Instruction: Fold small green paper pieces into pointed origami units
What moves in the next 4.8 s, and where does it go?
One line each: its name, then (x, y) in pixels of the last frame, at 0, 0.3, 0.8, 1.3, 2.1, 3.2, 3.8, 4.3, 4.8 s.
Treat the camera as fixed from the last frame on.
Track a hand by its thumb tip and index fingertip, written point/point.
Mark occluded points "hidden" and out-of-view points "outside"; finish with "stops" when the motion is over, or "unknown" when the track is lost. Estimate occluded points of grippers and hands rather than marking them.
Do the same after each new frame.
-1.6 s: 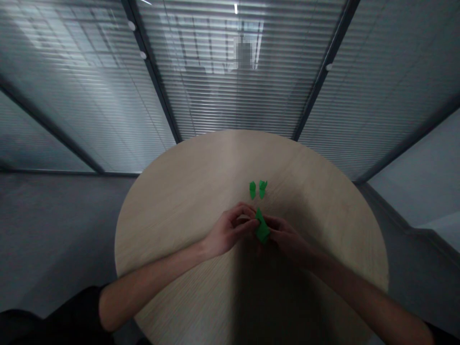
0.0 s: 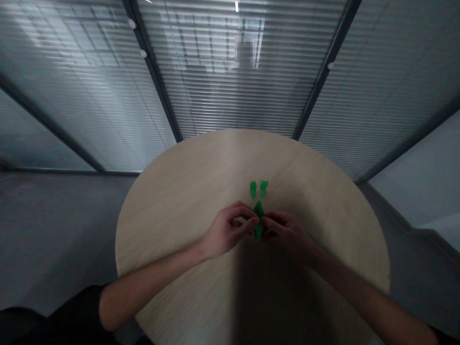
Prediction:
right hand: (260, 218)/(255, 224) (259, 219)/(256, 222) (260, 219)/(258, 221) (261, 215)/(261, 224) (261, 215)/(259, 230) (258, 220)/(258, 231) (253, 226)/(254, 234) (253, 228)/(251, 238) (252, 230)/(251, 243)

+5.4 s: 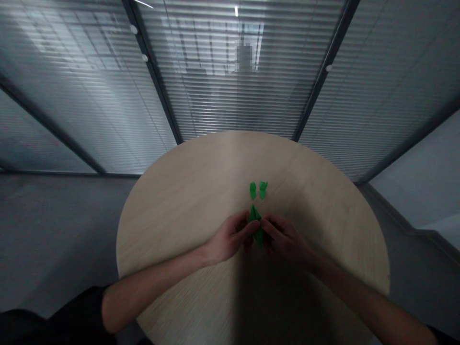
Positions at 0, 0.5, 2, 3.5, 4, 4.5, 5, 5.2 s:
left hand: (261, 222)/(257, 230) (258, 218)/(255, 225) (258, 217)/(253, 216) (256, 216)/(254, 207) (259, 218)/(253, 214) (258, 221)/(254, 203) (261, 223)/(256, 222) (260, 222)/(256, 222)
right hand: (259, 219)/(260, 234) (262, 215)/(261, 228) (260, 216)/(259, 223) (260, 216)/(259, 221) (261, 214)/(259, 221) (263, 212)/(264, 212) (262, 216)/(260, 218) (261, 218)/(260, 219)

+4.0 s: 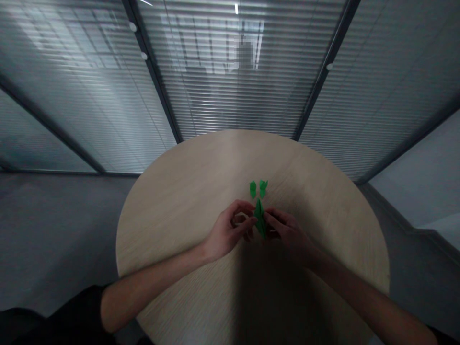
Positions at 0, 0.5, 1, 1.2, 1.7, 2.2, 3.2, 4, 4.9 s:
folded green paper piece: (260, 218) (263, 221) (261, 223) (261, 224) (261, 223) (261, 220) (259, 220) (257, 229) (256, 229)
left hand: (259, 218)/(254, 213) (258, 220)/(254, 202) (261, 223)/(256, 221) (260, 222)/(256, 221) (259, 217)/(254, 221) (259, 217)/(253, 219) (262, 226)/(256, 222) (255, 235)/(255, 232) (251, 235)/(253, 236)
right hand: (261, 214)/(259, 220) (263, 212)/(264, 211) (262, 215)/(260, 218) (261, 217)/(260, 219) (263, 215)/(260, 218) (271, 211)/(261, 218) (265, 217)/(259, 216) (261, 229)/(254, 228) (261, 233)/(257, 234)

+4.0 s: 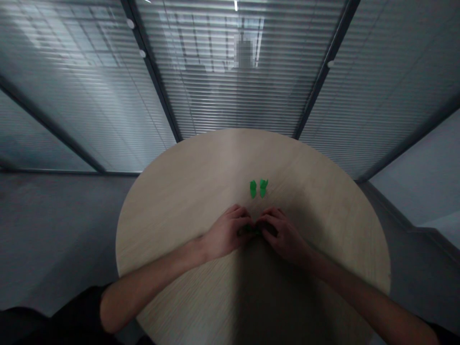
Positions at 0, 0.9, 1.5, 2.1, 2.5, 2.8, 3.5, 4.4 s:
left hand: (255, 234)/(255, 231) (251, 234)/(253, 236) (251, 235)/(251, 237) (250, 229)/(246, 234) (250, 230)/(246, 232) (249, 229)/(245, 233) (249, 228)/(244, 231) (248, 230)/(250, 230)
right hand: (262, 228)/(255, 227) (261, 233)/(258, 234) (261, 234)/(258, 234) (259, 231)/(261, 234) (260, 229)/(260, 232) (260, 227)/(263, 231) stops

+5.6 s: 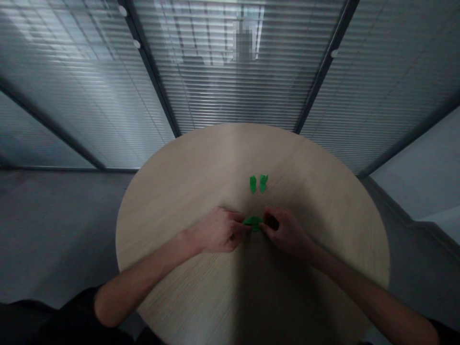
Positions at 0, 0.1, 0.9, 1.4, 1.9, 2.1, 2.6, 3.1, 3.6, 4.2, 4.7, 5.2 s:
left hand: (238, 236)/(240, 240) (240, 235)/(242, 238) (251, 226)/(250, 216) (250, 224)/(250, 219) (259, 244)/(252, 227) (251, 235)/(256, 226) (255, 235)/(254, 228) (254, 230)/(256, 228) (255, 230)/(254, 229) (253, 229)/(251, 230) (251, 227)/(249, 232) (251, 224)/(247, 229)
right hand: (262, 224)/(268, 227) (262, 224)/(268, 227) (262, 226)/(267, 227) (262, 226)/(256, 225) (261, 229)/(260, 232) (268, 225)/(259, 220) (262, 226)/(257, 224) (260, 227)/(256, 226) (260, 228)/(258, 230) stops

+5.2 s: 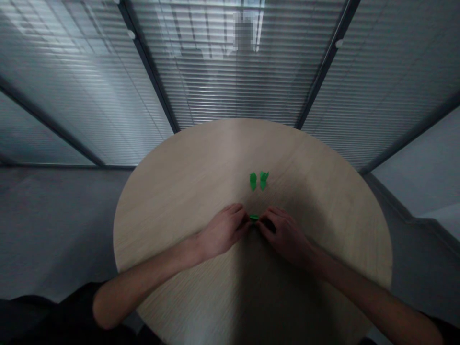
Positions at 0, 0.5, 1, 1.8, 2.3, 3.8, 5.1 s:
left hand: (250, 223)/(247, 228) (250, 224)/(246, 225) (250, 226)/(248, 225) (248, 222)/(245, 223) (250, 223)/(245, 225) (248, 222)/(243, 225) (247, 223)/(245, 219)
right hand: (258, 223)/(259, 226) (259, 222)/(259, 226) (260, 222)/(258, 226) (259, 220)/(260, 224) (260, 223)/(260, 225) (259, 222)/(262, 226) (264, 224)/(261, 216)

